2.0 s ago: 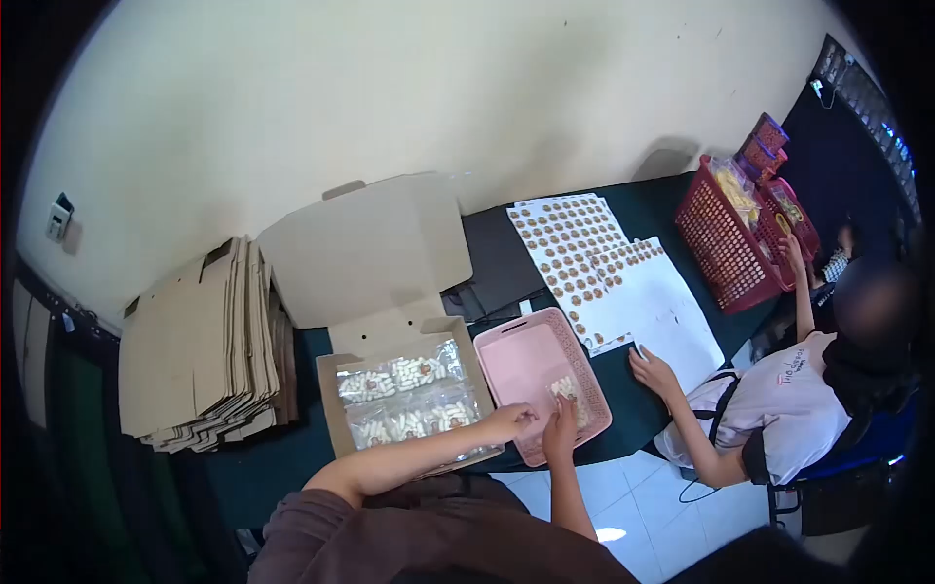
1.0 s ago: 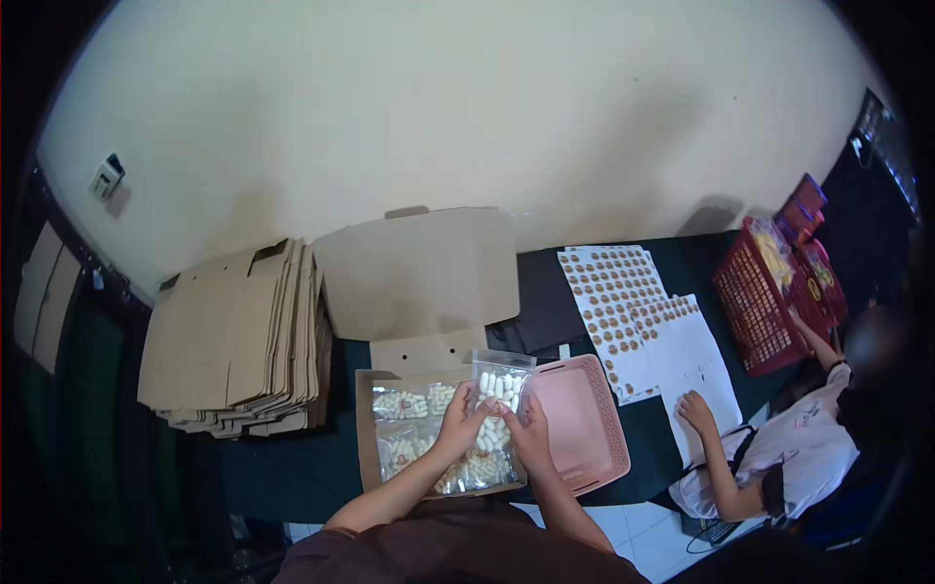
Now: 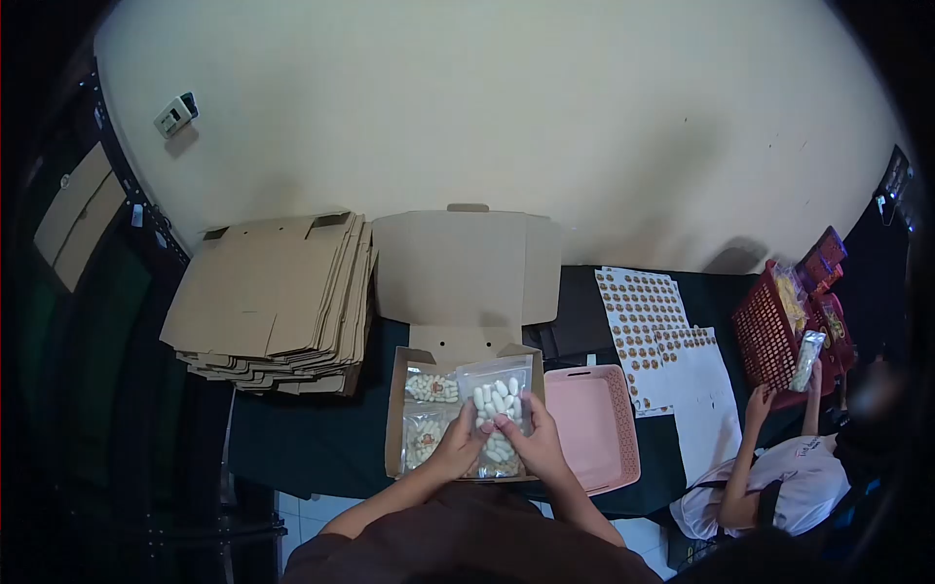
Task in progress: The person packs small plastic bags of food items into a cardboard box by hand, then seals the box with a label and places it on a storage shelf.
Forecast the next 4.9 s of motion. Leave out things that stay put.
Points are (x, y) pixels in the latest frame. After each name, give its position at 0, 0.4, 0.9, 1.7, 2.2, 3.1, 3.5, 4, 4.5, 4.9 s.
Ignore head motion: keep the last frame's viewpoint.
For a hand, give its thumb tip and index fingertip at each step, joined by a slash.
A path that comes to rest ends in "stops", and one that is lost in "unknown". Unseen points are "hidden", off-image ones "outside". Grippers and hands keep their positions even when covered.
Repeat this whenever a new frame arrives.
clear zip bag of white snacks: (497, 412) (505, 411) (518, 399) (518, 404) (490, 443) (488, 425) (476, 440) (475, 435) (471, 430) (492, 422)
left hand: (491, 422)/(487, 398) (503, 439)/(500, 399) (523, 418)/(513, 390) (518, 428)/(506, 391) (489, 414)/(490, 412) (468, 413)/(470, 404) (470, 418)/(476, 409) (452, 436)/(455, 418) (442, 419)/(449, 409) (483, 453)/(478, 408)
right hand: (501, 419)/(509, 399) (512, 414)/(512, 396) (535, 393)/(529, 382) (524, 397)/(526, 386) (510, 412)/(498, 413) (478, 429)/(482, 397) (489, 415)/(481, 410) (499, 422)/(480, 420) (494, 424)/(482, 419) (507, 404)/(504, 401)

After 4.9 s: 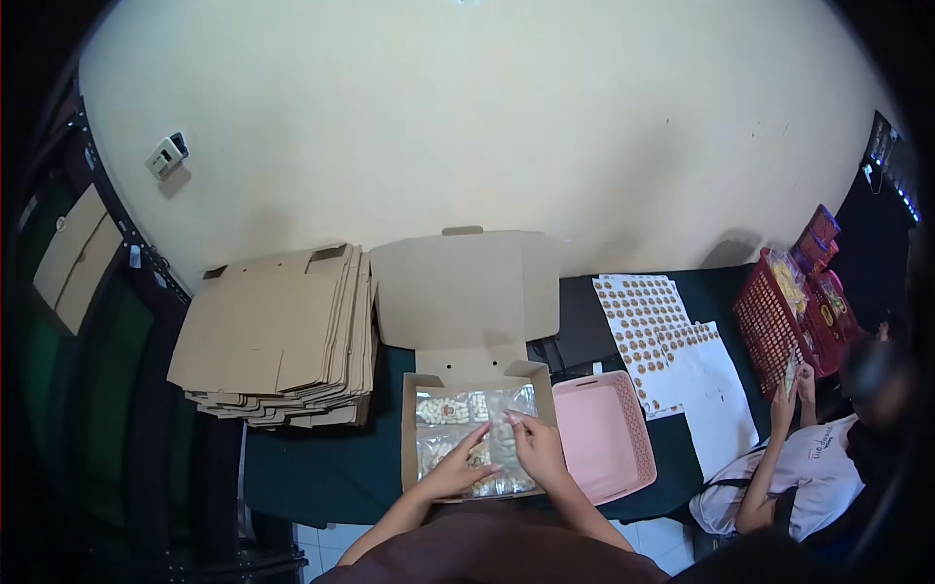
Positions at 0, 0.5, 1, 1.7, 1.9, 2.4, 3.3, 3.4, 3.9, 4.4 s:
clear zip bag of white snacks: (504, 438) (480, 435) (479, 439) (485, 476) (487, 468) (484, 442) (486, 468) (507, 447) (469, 430) (451, 414)
left hand: (498, 469)/(489, 426) (481, 432)/(478, 418) (461, 431)/(471, 420) (476, 457)/(480, 444) (473, 455)/(479, 444) (500, 450)/(491, 416) (463, 452)/(477, 444) (466, 459)/(462, 426) (449, 445)/(439, 432) (436, 428)/(438, 408)
right hand: (517, 420)/(514, 417) (492, 432)/(493, 423) (487, 440)/(485, 426) (508, 462)/(500, 457) (511, 459)/(502, 451) (498, 440)/(496, 417) (509, 442)/(499, 441) (535, 418)/(525, 425) (524, 415)/(517, 411) (479, 405)/(474, 404)

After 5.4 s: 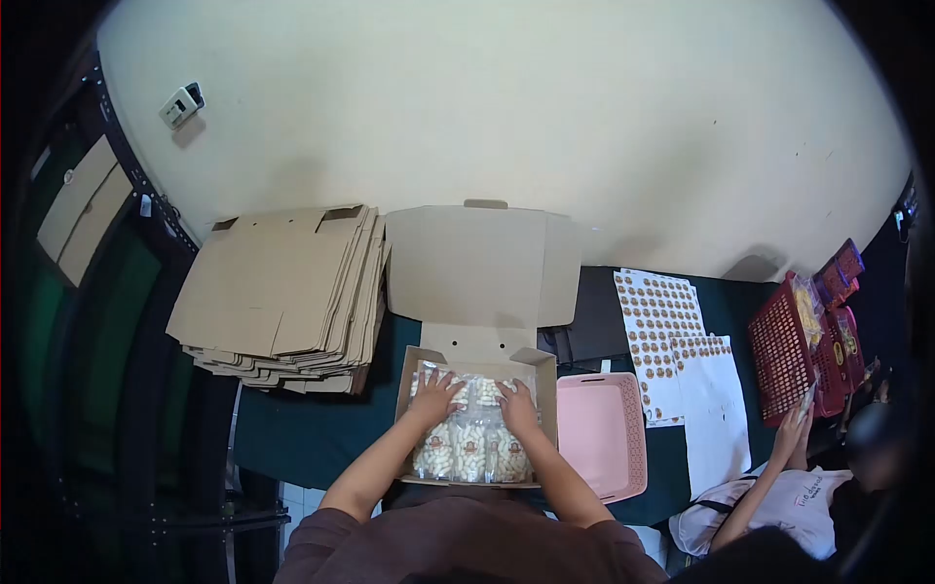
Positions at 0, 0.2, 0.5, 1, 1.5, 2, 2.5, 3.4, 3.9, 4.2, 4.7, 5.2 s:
left hand: (460, 407)/(463, 382) (460, 412)/(463, 383) (457, 413)/(463, 386) (463, 408)/(460, 382) (456, 464)/(457, 432) (457, 466)/(455, 434) (454, 466)/(452, 433) (447, 412)/(442, 385) (444, 415)/(456, 378) (442, 418)/(457, 382) (457, 414)/(456, 380) (472, 455)/(475, 423)
right hand: (497, 400)/(497, 383) (502, 399)/(502, 382) (503, 400)/(502, 382) (506, 405)/(506, 386) (494, 459)/(504, 428) (491, 453)/(493, 420) (474, 467)/(471, 440) (496, 412)/(503, 391) (498, 411)/(503, 391) (500, 412)/(503, 395) (498, 415)/(499, 399) (485, 441)/(493, 419)

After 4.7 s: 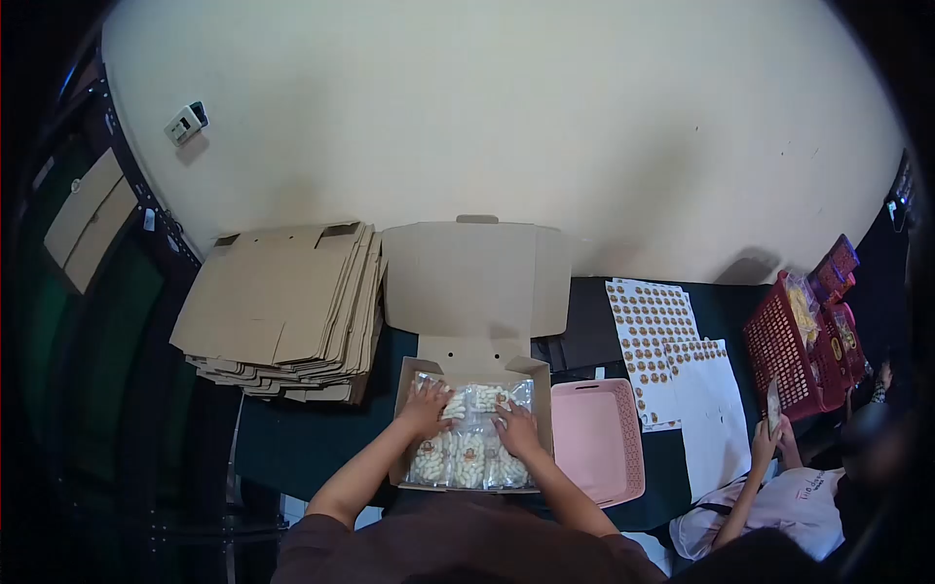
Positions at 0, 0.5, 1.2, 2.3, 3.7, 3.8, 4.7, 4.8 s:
clear zip bag of white snacks: (773, 406) (773, 406) (634, 463) (517, 404) (472, 426) (463, 422) (442, 463) (455, 449)
left hand: (454, 422)/(452, 390) (468, 461)/(470, 431) (584, 446)/(590, 447) (501, 407)/(499, 387) (494, 444)/(486, 398) (487, 438)/(478, 393) (449, 411)/(466, 410) (435, 406)/(451, 399)
right hand: (494, 423)/(495, 407) (481, 448)/(489, 427) (581, 474)/(582, 466) (508, 408)/(510, 395) (506, 409)/(492, 404) (490, 417)/(484, 403) (511, 425)/(498, 417) (515, 418)/(507, 406)

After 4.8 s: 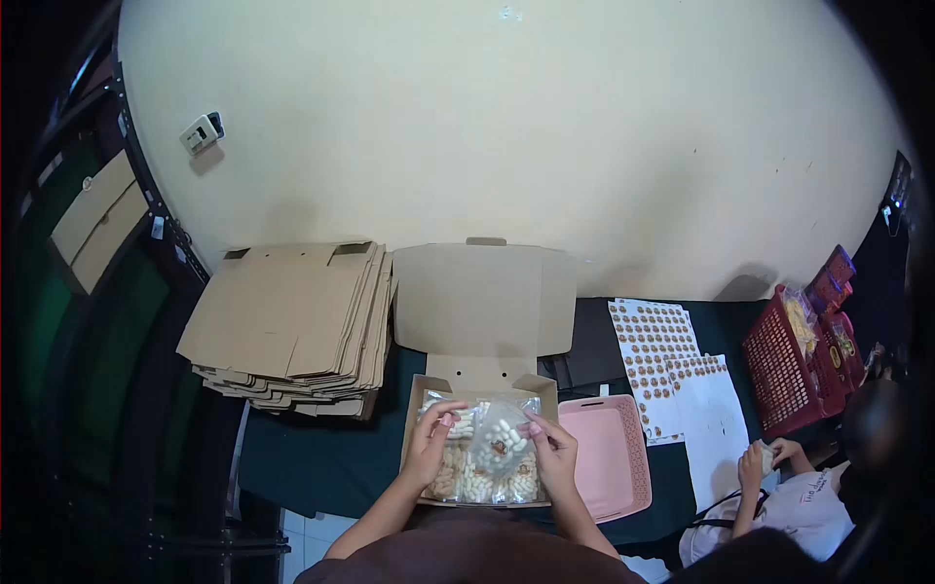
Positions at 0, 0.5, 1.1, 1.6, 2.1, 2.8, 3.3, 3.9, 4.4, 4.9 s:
clear zip bag of white snacks: (501, 439) (488, 448) (472, 464) (489, 433) (455, 481) (412, 452) (405, 451) (429, 458) (450, 476) (504, 417)
left hand: (452, 418)/(467, 411) (501, 461)/(496, 433) (456, 441)/(473, 446) (483, 448)/(481, 415) (444, 462)/(448, 461) (401, 447)/(403, 435) (392, 447)/(398, 432) (424, 480)/(425, 448) (436, 454)/(445, 453) (410, 395)/(411, 389)
right hand: (530, 429)/(521, 418) (492, 449)/(494, 429) (500, 447)/(491, 449) (516, 428)/(501, 421) (473, 457)/(490, 439) (412, 456)/(424, 440) (409, 449)/(412, 434) (453, 441)/(454, 426) (474, 464)/(468, 460) (535, 417)/(545, 409)

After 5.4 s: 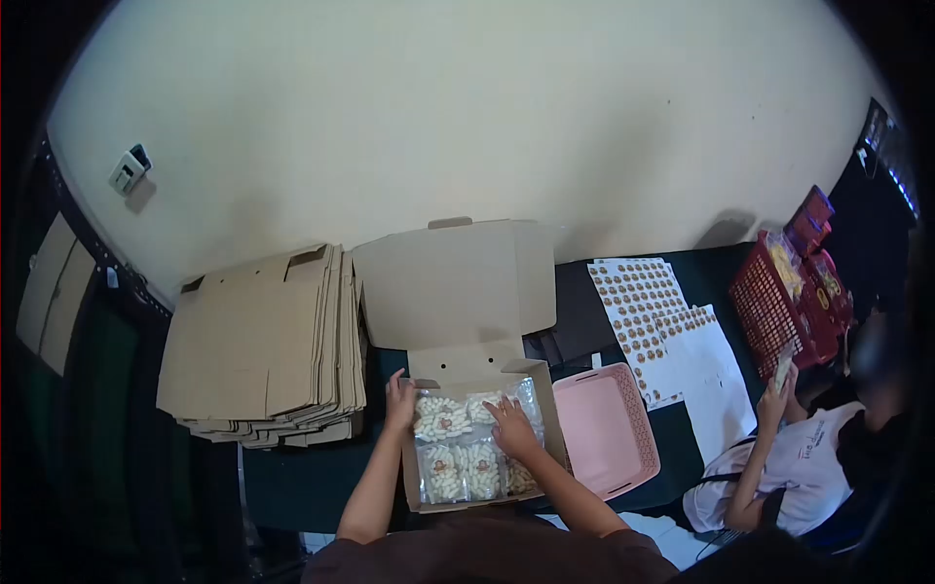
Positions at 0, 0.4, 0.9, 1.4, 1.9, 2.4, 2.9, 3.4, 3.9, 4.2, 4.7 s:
brown cardboard box with hinged lid: (481, 435) (479, 436) (477, 433) (480, 429) (484, 433) (482, 435) (477, 426) (471, 416) (476, 419) stops
left hand: (406, 380)/(400, 371) (396, 375)/(407, 373) (414, 369)/(408, 362) (401, 360)/(397, 356) (417, 434)/(411, 427) (418, 476)/(409, 456) (424, 473)/(408, 451) (411, 461)/(403, 442) (374, 466)/(384, 448) (386, 466)/(398, 450) (397, 468)/(398, 446)
right hand: (493, 426)/(487, 401) (547, 339)/(550, 328) (517, 336)/(515, 339) (564, 342)/(561, 340) (556, 415)/(555, 405) (552, 422)/(565, 403) (547, 447)/(552, 436) (536, 450)/(547, 432) (487, 492)/(486, 457) (489, 492)/(490, 467) (487, 491)/(489, 467)

